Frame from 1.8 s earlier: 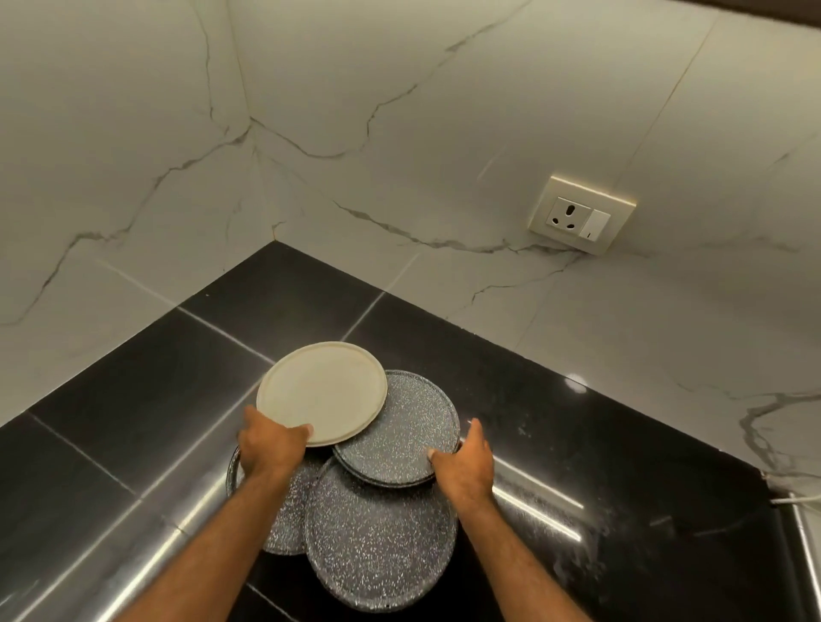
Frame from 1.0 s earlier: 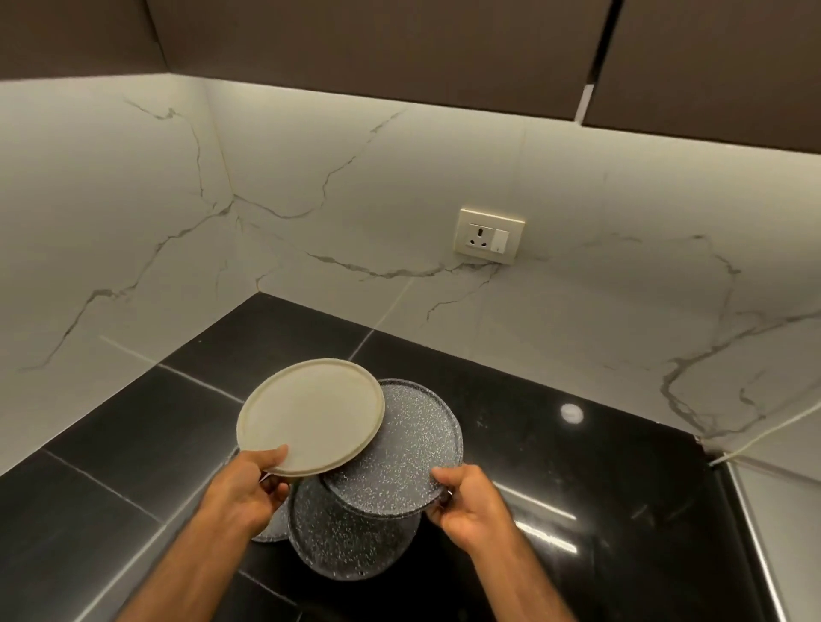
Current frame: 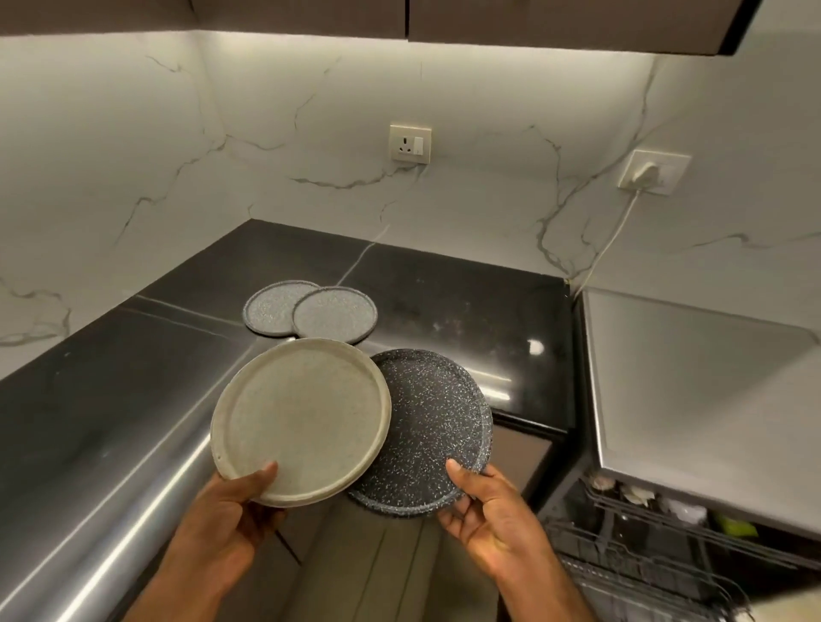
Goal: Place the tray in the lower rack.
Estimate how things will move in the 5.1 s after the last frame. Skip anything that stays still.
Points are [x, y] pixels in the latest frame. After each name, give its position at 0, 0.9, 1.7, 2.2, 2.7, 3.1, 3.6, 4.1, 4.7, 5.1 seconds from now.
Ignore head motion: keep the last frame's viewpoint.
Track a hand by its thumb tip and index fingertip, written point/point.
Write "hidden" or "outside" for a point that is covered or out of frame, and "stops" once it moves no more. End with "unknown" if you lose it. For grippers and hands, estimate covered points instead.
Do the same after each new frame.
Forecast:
cream round plate: [300, 421] outside outside outside outside outside outside outside outside outside
grey speckled plate: [418, 432] outside outside outside outside outside outside outside stops
left hand: [279, 486]/[269, 459] outside outside outside outside outside outside outside outside outside
right hand: [441, 488]/[445, 469] outside outside outside outside outside outside outside outside outside

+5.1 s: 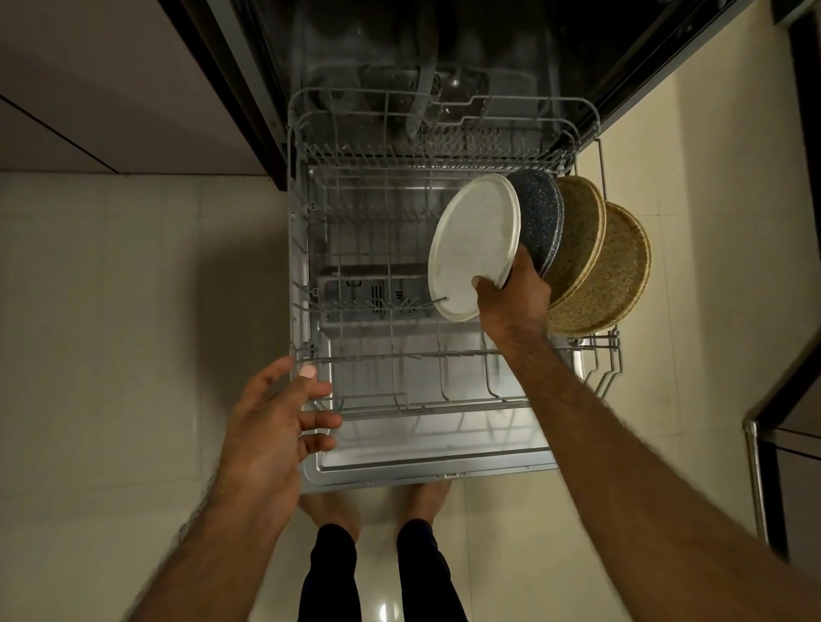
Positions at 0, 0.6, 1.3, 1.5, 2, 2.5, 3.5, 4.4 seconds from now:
cream round plate: [473, 246] [474, 243] [463, 231] stops
left hand: [312, 368]/[300, 355] [316, 375]/[304, 364] [277, 286]/[179, 207] unknown
right hand: [478, 277]/[509, 241] [475, 264]/[534, 230] [501, 224]/[570, 124] [498, 84]/outside unknown

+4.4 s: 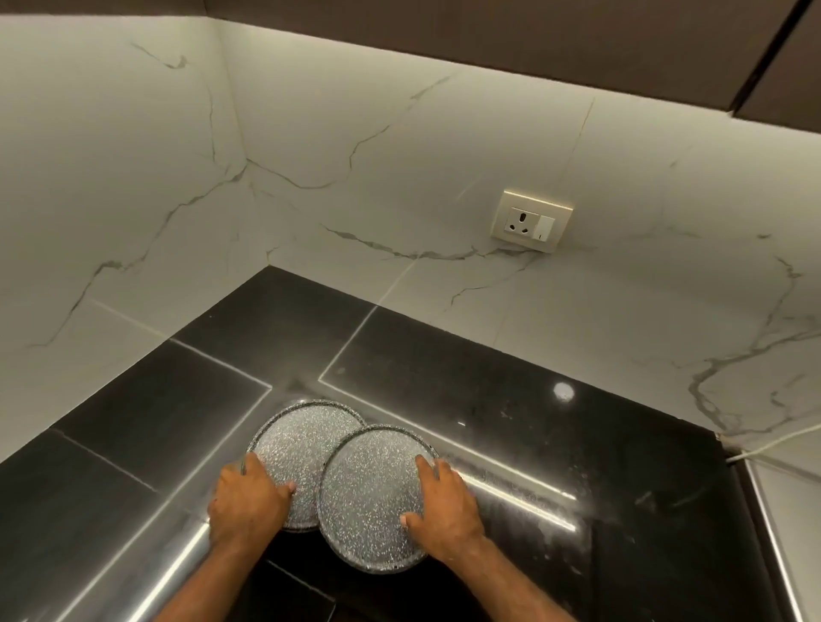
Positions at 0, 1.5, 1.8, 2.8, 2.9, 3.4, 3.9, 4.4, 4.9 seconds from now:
grey speckled plate: [378, 498] [374, 497] [415, 520] outside outside hidden hidden outside outside
grey speckled plate: [303, 459] [291, 459] [307, 467] outside outside hidden hidden outside outside
left hand: [302, 483]/[255, 470] [262, 478]/[251, 466] [285, 487]/[276, 473] outside unknown
right hand: [401, 511]/[423, 447] [417, 507]/[428, 483] [473, 519]/[470, 513] outside unknown

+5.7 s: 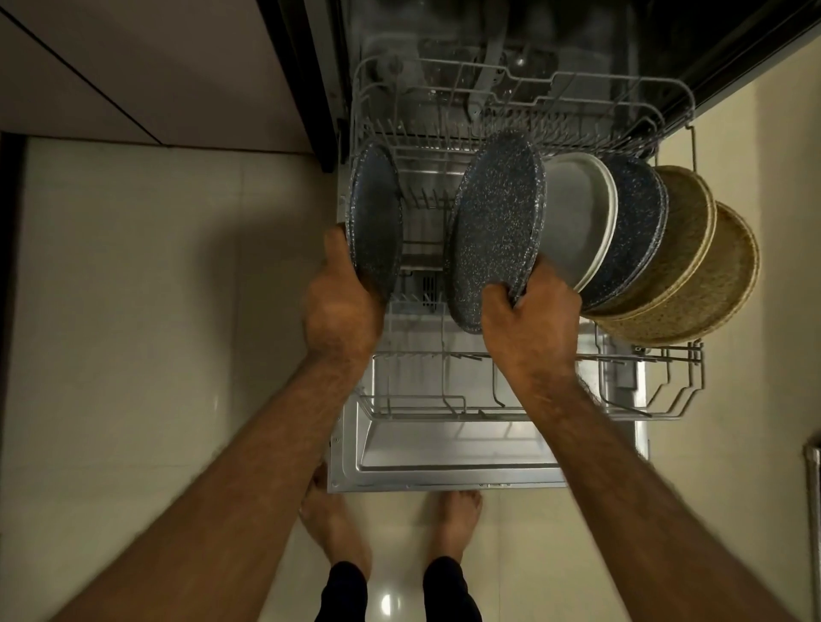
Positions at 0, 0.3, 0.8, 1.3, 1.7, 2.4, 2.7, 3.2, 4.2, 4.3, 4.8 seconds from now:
cream round plate: [571, 222] [571, 222] [571, 222] [571, 222] [571, 222] [571, 222] [571, 222] [571, 222] [561, 35] [560, 14] outside
grey speckled plate: [631, 231] [631, 231] [631, 231] [631, 231] [631, 231] [631, 231] [631, 231] [631, 231] [613, 48] [612, 29] outside
grey speckled plate: [496, 231] [473, 220] [465, 199] [437, 216] [429, 220] [425, 225] [425, 225] [425, 225] [444, 30] [444, 12] outside
grey speckled plate: [375, 221] [370, 225] [369, 224] [369, 224] [369, 224] [369, 224] [369, 224] [369, 224] [381, 12] outside outside
wire lower dishwasher rack: [516, 250] [516, 250] [516, 250] [516, 250] [516, 250] [516, 250] [507, 249] [501, 248] [517, 91] [521, 70] [521, 26]
left hand: [370, 266]/[343, 231] [365, 269]/[324, 236] [358, 260]/[285, 221] [361, 284]/[294, 243] [358, 289]/[292, 248] [459, 381]/[443, 327] [501, 426]/[496, 392] [505, 400]/[496, 399] [504, 186]/[497, 180] [504, 166]/[497, 159] [497, 102]/[491, 100]
right hand: [499, 280]/[497, 273] [479, 273]/[479, 254] [460, 261]/[476, 219] [418, 283]/[459, 230] [409, 307]/[447, 247] [478, 365]/[489, 315] [530, 406]/[523, 390] [541, 392]/[542, 382] [539, 183]/[538, 195] [537, 166]/[535, 180] [535, 96]/[533, 110]

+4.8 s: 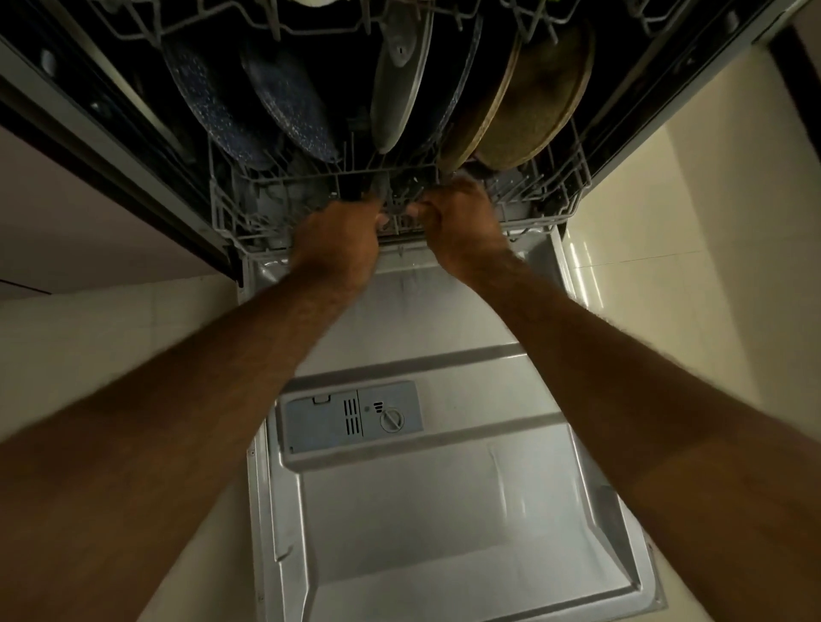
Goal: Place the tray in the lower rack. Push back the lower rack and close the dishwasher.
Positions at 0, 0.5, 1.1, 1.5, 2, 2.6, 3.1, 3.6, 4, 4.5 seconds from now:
cream round plate: [400, 79] [389, 66] [382, 87] [382, 87] [382, 87] [382, 87] [382, 87] hidden hidden hidden
grey speckled plate: [449, 90] [439, 69] [430, 86] [430, 86] [430, 86] [430, 86] [430, 86] hidden hidden hidden
grey speckled plate: [290, 100] [297, 80] [308, 101] [308, 101] [308, 101] [308, 101] [308, 101] hidden hidden hidden
grey speckled plate: [216, 105] [227, 85] [243, 108] [243, 108] [243, 108] [243, 108] [243, 108] hidden hidden hidden
wire lower dishwasher rack: [395, 128] [392, 97] [395, 143] [395, 143] [395, 143] [395, 143] [395, 143] hidden hidden hidden
silver dishwasher door: [430, 436] [430, 436] [430, 436] [430, 436] [430, 436] [443, 472] [539, 618] [691, 258] outside outside
left hand: [369, 216]/[367, 212] [369, 161]/[364, 171] [423, 324]/[389, 252] [437, 529]/[407, 456] outside outside outside unknown
right hand: [411, 202]/[416, 214] [404, 151]/[413, 171] [421, 319]/[443, 250] [457, 513]/[474, 444] outside/[501, 600] outside/[480, 606] outside unknown

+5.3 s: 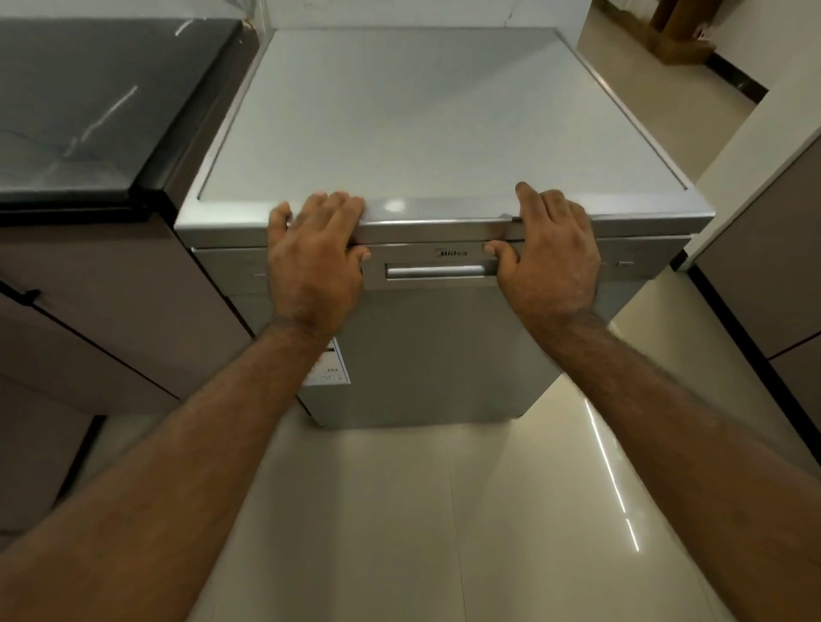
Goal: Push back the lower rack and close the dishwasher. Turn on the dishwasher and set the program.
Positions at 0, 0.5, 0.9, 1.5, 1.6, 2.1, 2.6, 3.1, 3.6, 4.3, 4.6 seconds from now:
left hand: [364, 252]/[356, 210] [362, 243]/[360, 207] [393, 173]/[355, 99] unknown
right hand: [494, 238]/[526, 188] [492, 235]/[518, 179] [475, 184]/[515, 100] unknown

